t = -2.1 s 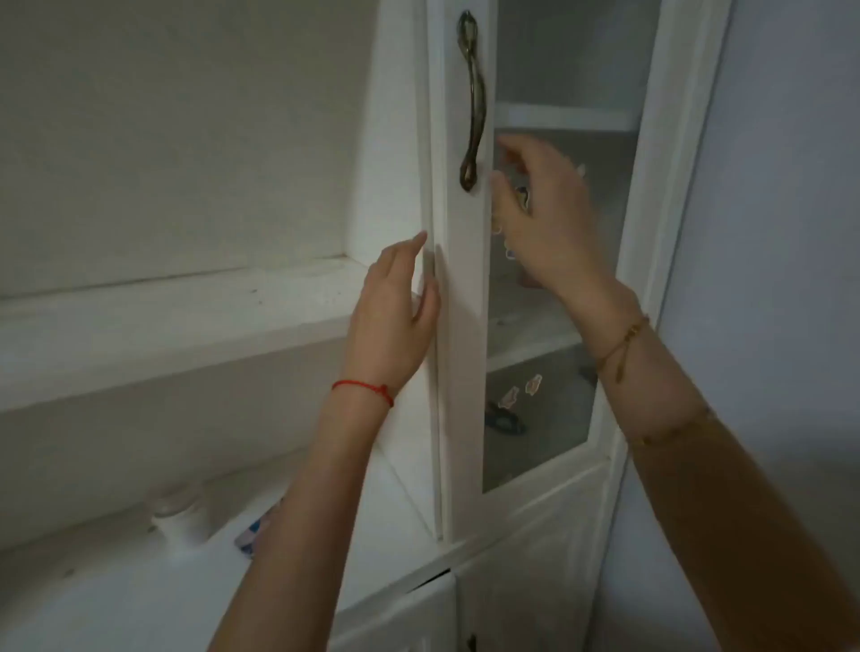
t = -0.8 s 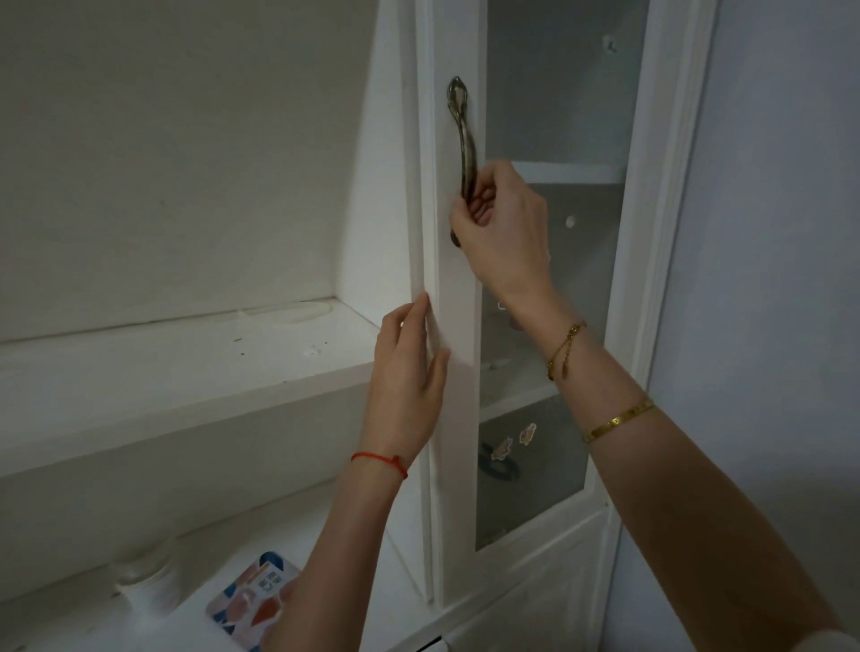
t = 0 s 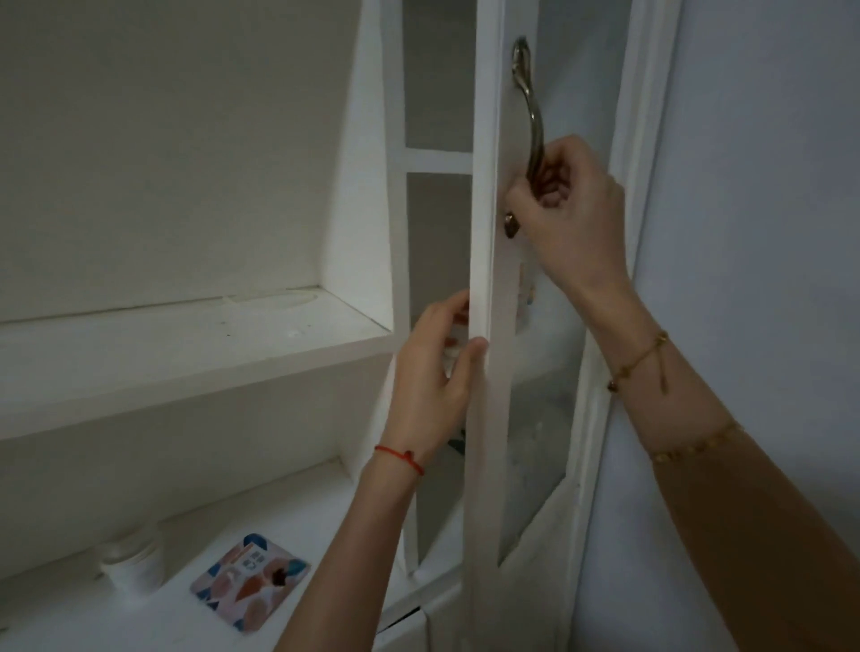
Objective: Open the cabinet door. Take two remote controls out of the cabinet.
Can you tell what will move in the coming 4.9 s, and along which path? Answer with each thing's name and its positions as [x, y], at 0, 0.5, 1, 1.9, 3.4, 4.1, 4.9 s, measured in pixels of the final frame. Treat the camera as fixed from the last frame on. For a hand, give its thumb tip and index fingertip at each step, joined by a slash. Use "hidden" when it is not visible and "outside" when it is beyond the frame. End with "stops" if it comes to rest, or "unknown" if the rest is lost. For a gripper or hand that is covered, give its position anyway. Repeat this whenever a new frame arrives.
white cabinet door with glass panel: [544, 269] [598, 268] [698, 254] [759, 248] [729, 273] stops
left hand: [480, 338]/[473, 293] [587, 366]/[559, 300] [771, 397]/[739, 311] outside [679, 366]/[661, 314] [473, 334]/[452, 306] [440, 339]/[420, 348]
right hand: [515, 185]/[527, 182] [580, 215]/[634, 155] [798, 228]/outside outside [738, 288]/[745, 239] [514, 308]/[511, 289] [458, 337]/[463, 342]

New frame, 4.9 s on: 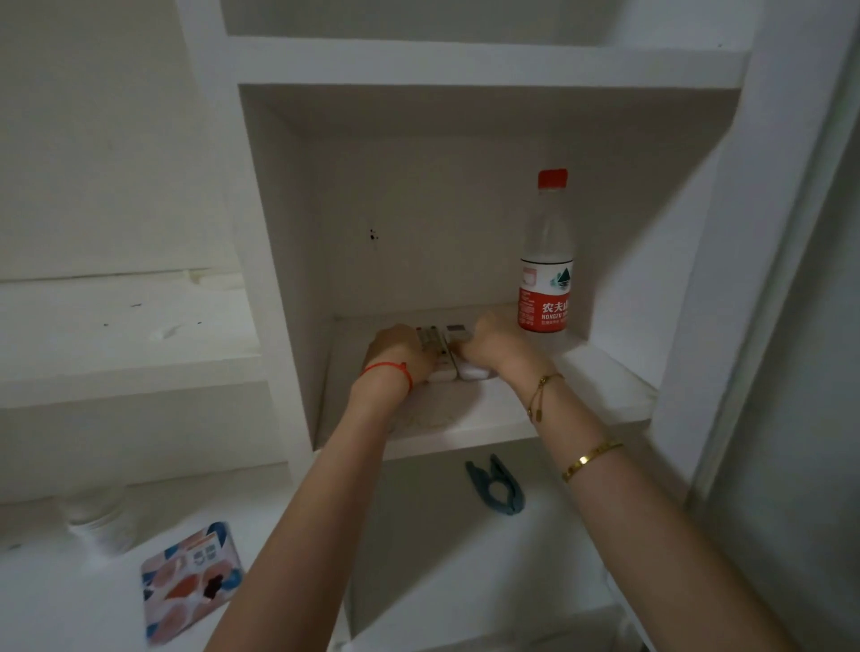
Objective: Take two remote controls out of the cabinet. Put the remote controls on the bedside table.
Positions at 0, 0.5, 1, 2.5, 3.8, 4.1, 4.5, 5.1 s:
cream TV remote with colored buttons: [431, 351] [440, 345] [432, 397] hidden hidden hidden hidden hidden
white air conditioner remote with screen: [465, 351] [467, 349] [485, 391] outside hidden hidden hidden hidden
left hand: [430, 350]/[407, 357] [447, 334]/[437, 353] [439, 407]/[431, 390] unknown
right hand: [463, 350]/[471, 357] [463, 346]/[467, 353] [485, 391]/[484, 373] unknown

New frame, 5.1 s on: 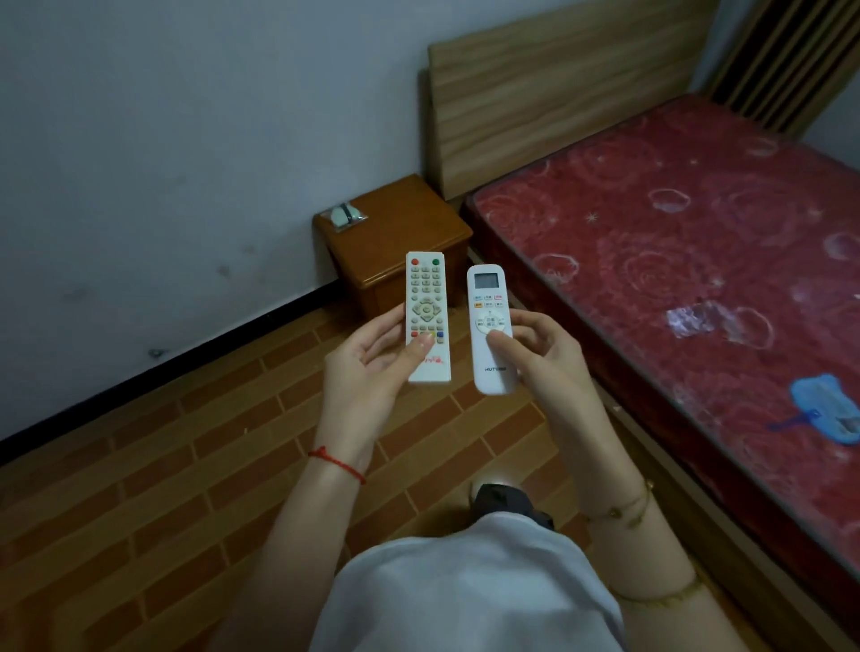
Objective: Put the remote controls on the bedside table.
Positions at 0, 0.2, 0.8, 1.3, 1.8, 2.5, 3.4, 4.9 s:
cream TV remote with colored buttons: [427, 316] [396, 264] [366, 97] [343, 118] [346, 184] [365, 239] [368, 242] [347, 148]
white air conditioner remote with screen: [490, 328] [454, 273] [404, 103] [372, 115] [372, 181] [379, 237] [378, 239] [356, 145]
left hand: [432, 339]/[412, 297] [401, 280]/[380, 251] [374, 115]/[353, 106] [351, 131]/[335, 127] [354, 190]/[343, 192] [370, 242]/[360, 244] [374, 246]/[362, 245] [232, 180]/[200, 178]
right hand: [492, 329]/[499, 312] [455, 276]/[462, 263] [405, 116]/[410, 113] [374, 126]/[379, 123] [373, 182]/[382, 186] [382, 238]/[386, 235] [383, 241]/[383, 238] [260, 143]/[243, 139]

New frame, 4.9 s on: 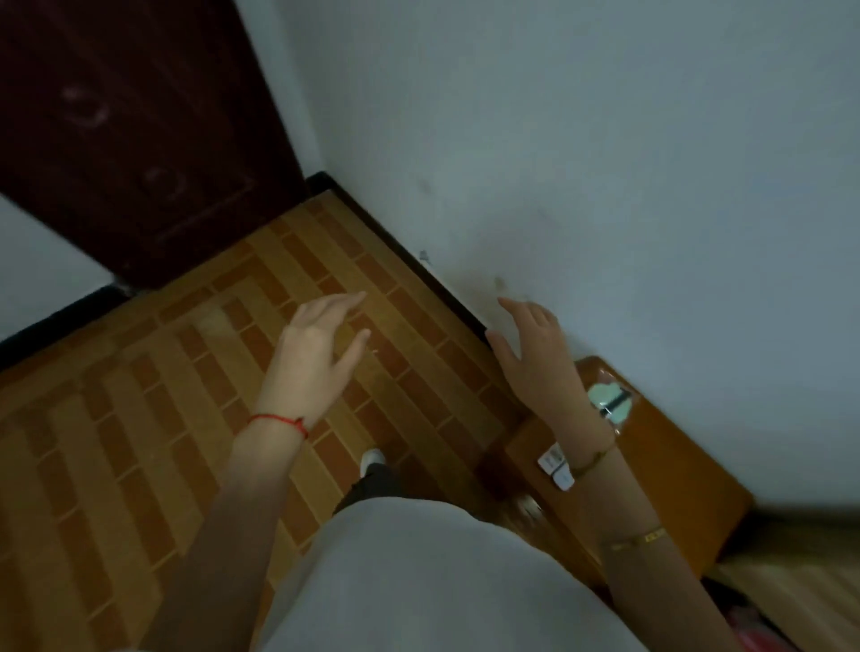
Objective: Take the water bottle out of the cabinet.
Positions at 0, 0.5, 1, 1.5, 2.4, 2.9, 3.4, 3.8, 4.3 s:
left hand: [366, 332]/[363, 293] [35, 375]/[14, 346] outside outside outside outside outside unknown
right hand: [491, 329]/[503, 298] [190, 295]/[199, 267] outside outside outside outside outside outside unknown

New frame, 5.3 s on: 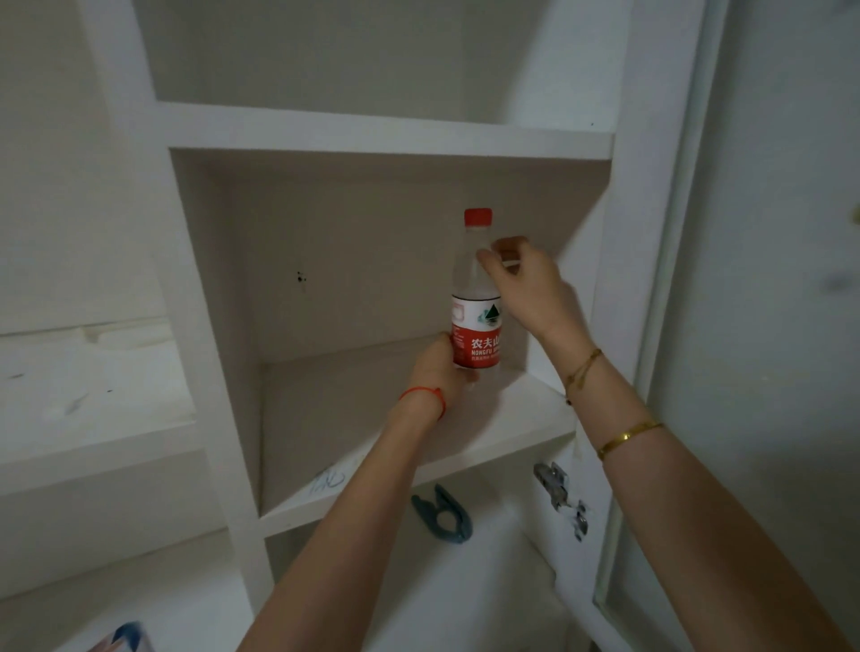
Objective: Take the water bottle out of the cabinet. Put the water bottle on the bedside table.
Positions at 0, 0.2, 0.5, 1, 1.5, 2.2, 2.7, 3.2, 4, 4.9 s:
water bottle with red cap and label: [476, 298] [477, 307] [474, 321] [450, 378] [403, 486] outside hidden hidden hidden hidden
left hand: [474, 382]/[457, 351] [463, 392]/[454, 353] [455, 416]/[444, 387] [411, 492]/[439, 485] outside/[408, 628] unknown
right hand: [484, 251]/[496, 246] [482, 252]/[490, 244] [480, 259]/[489, 247] [452, 315]/[461, 282] [406, 443]/[413, 379] unknown

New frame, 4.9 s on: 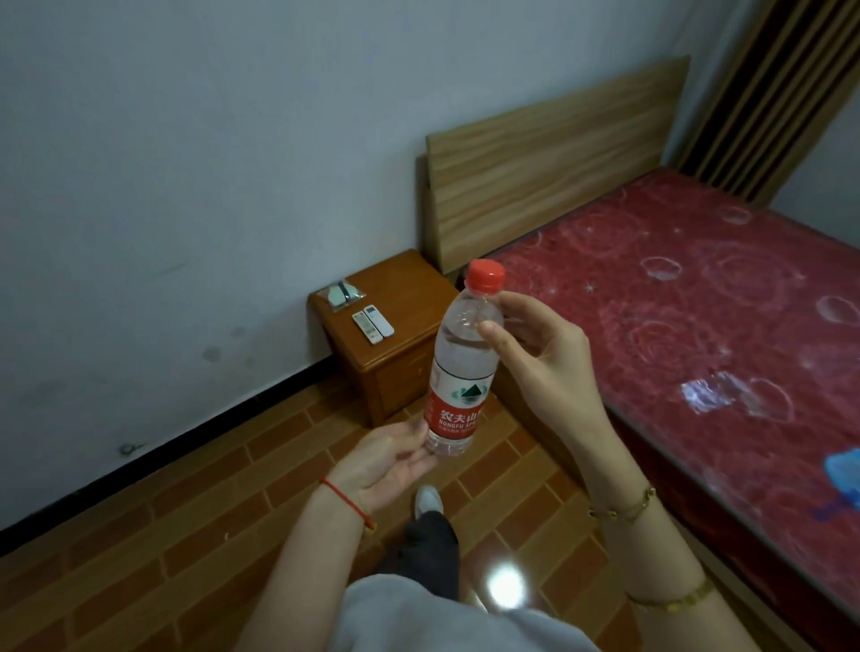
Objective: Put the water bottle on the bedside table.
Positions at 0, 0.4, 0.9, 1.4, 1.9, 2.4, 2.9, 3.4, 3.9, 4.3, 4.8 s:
water bottle with red cap and label: [464, 363] [447, 217] [422, 186] [392, 200] [396, 258] [397, 273] stops
left hand: [432, 431]/[441, 420] [426, 270]/[431, 274] [412, 224]/[407, 233] [404, 226]/[387, 225] [406, 279]/[397, 276] [405, 296]/[396, 290] [393, 275]/[378, 270] [375, 231]/[362, 221] [375, 220]/[360, 210] [343, 233]/[320, 226] [275, 315]/[237, 317]
right hand: [482, 322]/[483, 295] [458, 171]/[459, 156] [426, 146]/[426, 137] [393, 179]/[393, 172] [399, 246]/[396, 235] [399, 263]/[396, 250] [410, 257]/[412, 247] [419, 210]/[418, 199] [424, 200]/[422, 190] [377, 197]/[366, 188] [279, 251]/[257, 246]

